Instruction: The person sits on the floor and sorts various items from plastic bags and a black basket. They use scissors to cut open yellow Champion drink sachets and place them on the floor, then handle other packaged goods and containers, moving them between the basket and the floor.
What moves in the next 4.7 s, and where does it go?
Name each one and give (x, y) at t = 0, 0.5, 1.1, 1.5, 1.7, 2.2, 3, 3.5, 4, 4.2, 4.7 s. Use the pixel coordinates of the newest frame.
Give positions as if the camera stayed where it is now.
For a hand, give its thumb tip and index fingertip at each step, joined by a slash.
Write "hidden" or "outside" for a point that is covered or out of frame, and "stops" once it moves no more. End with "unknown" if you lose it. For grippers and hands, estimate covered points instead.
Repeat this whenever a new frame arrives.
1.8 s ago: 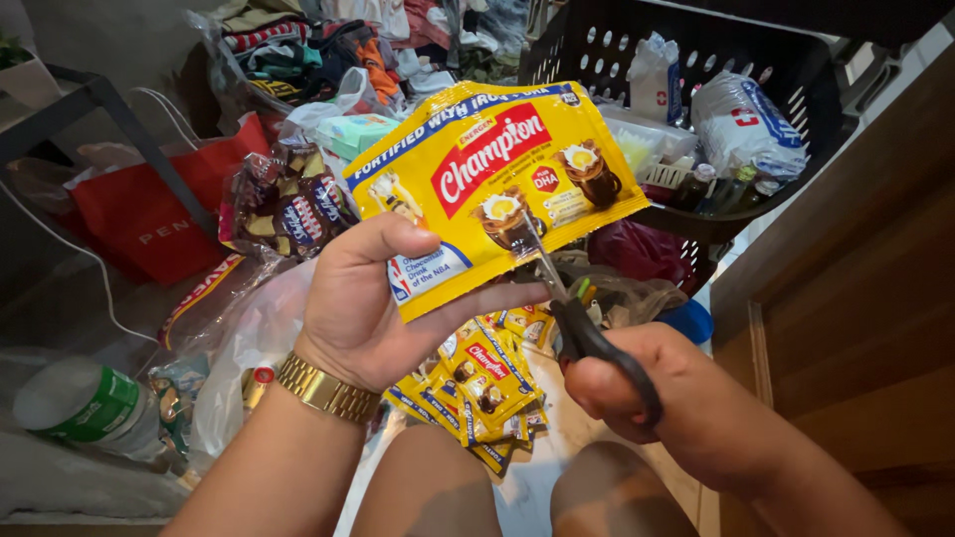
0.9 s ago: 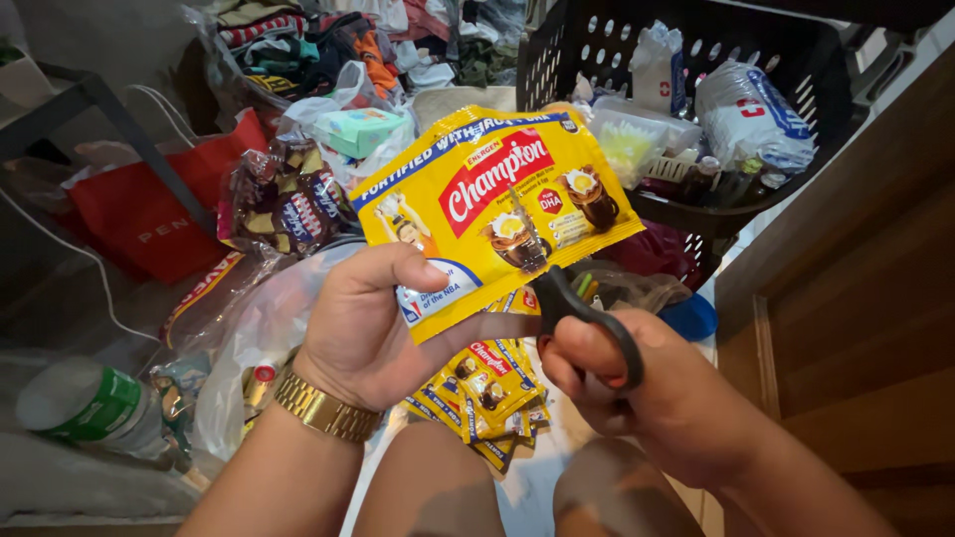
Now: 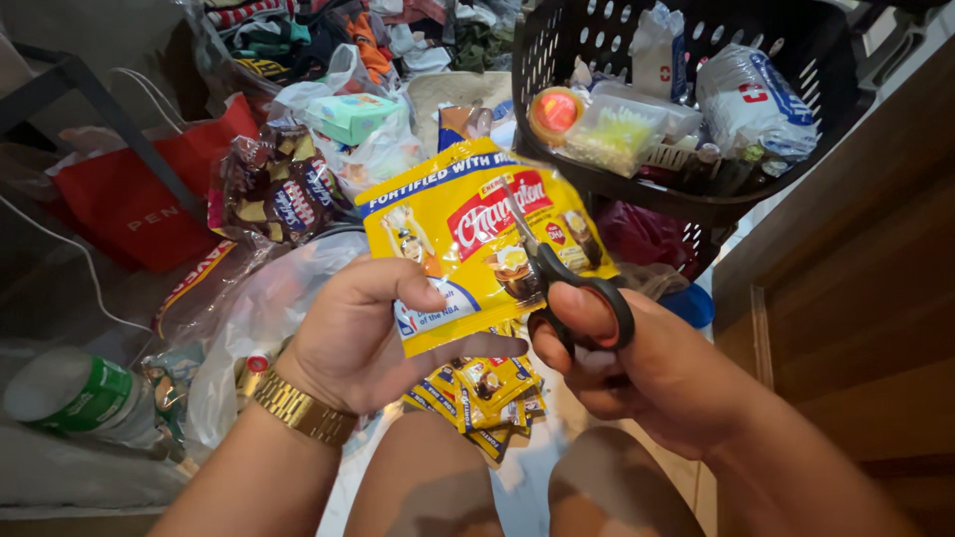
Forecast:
black-handled scissors: (548, 267) (542, 276) (532, 289) (522, 271) (518, 266) (511, 264) (572, 326) (547, 402) (521, 333) (537, 277) (548, 247)
yellow Champion drink sachet: (485, 242) (489, 249) (459, 272) (486, 272) (485, 272) (485, 281) (412, 370) (412, 370) hidden hidden hidden
yellow Champion drink sachet: hidden hidden hidden hidden hidden hidden (495, 377) (480, 376) (431, 204) (453, 156) (461, 101)
left hand: (437, 293)/(506, 241) (433, 301)/(508, 250) (407, 307)/(484, 258) (414, 304)/(502, 274) (419, 306)/(499, 272) (439, 328)/(503, 287) (493, 397)/(471, 381) (465, 365)/(451, 360) (419, 216)/(457, 195) (431, 166)/(491, 130) (438, 132)/(503, 84)
right hand: (569, 290)/(564, 353) (555, 301)/(573, 359) (567, 283)/(562, 375) (542, 278)/(533, 347) (534, 282)/(544, 335) (512, 272)/(490, 319) (583, 329)/(575, 375) (543, 404)/(549, 442) (539, 351)/(531, 407) (559, 300)/(547, 359) (570, 279)/(558, 351)

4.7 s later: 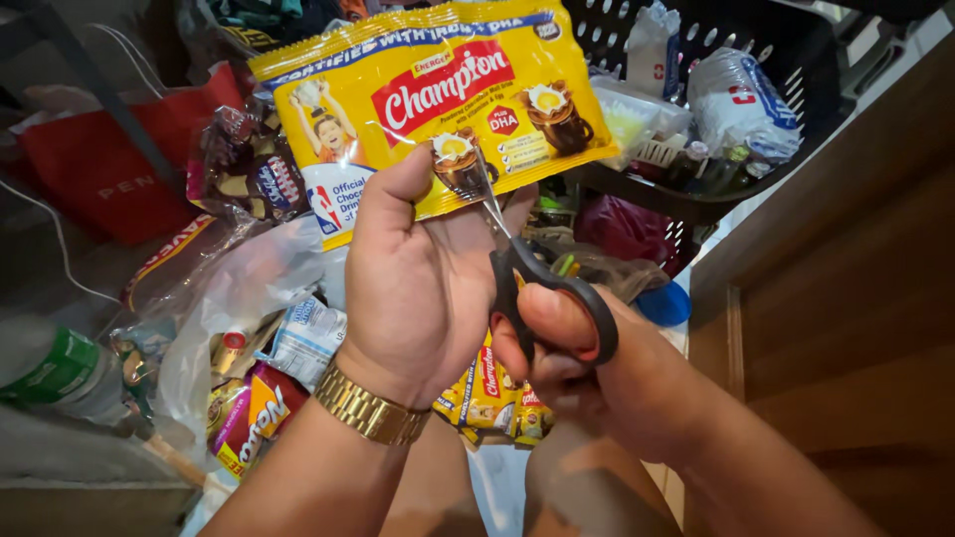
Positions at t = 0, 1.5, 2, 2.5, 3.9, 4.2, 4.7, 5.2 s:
black-handled scissors: (518, 261) (518, 234) (523, 214) (522, 214) (556, 307) (547, 335) (528, 320) (513, 317)
yellow Champion drink sachet: (436, 113) (468, 135) (482, 181) (484, 201) hidden hidden hidden hidden
yellow Champion drink sachet: hidden hidden hidden hidden hidden (452, 359) (434, 357) (401, 198)
left hand: (411, 143)/(479, 99) (452, 199)/(516, 174) (468, 250)/(516, 234) (474, 255)/(513, 247) (469, 387)/(456, 396) (432, 371)/(418, 362) (424, 358)/(429, 352) (330, 238)/(395, 153)
right hand: (536, 294)/(523, 364) (519, 258)/(534, 331) (538, 241)/(540, 314) (535, 234)/(528, 309) (552, 298)/(562, 340) (537, 330)/(547, 369) (525, 327)/(534, 364) (540, 334)/(530, 388)

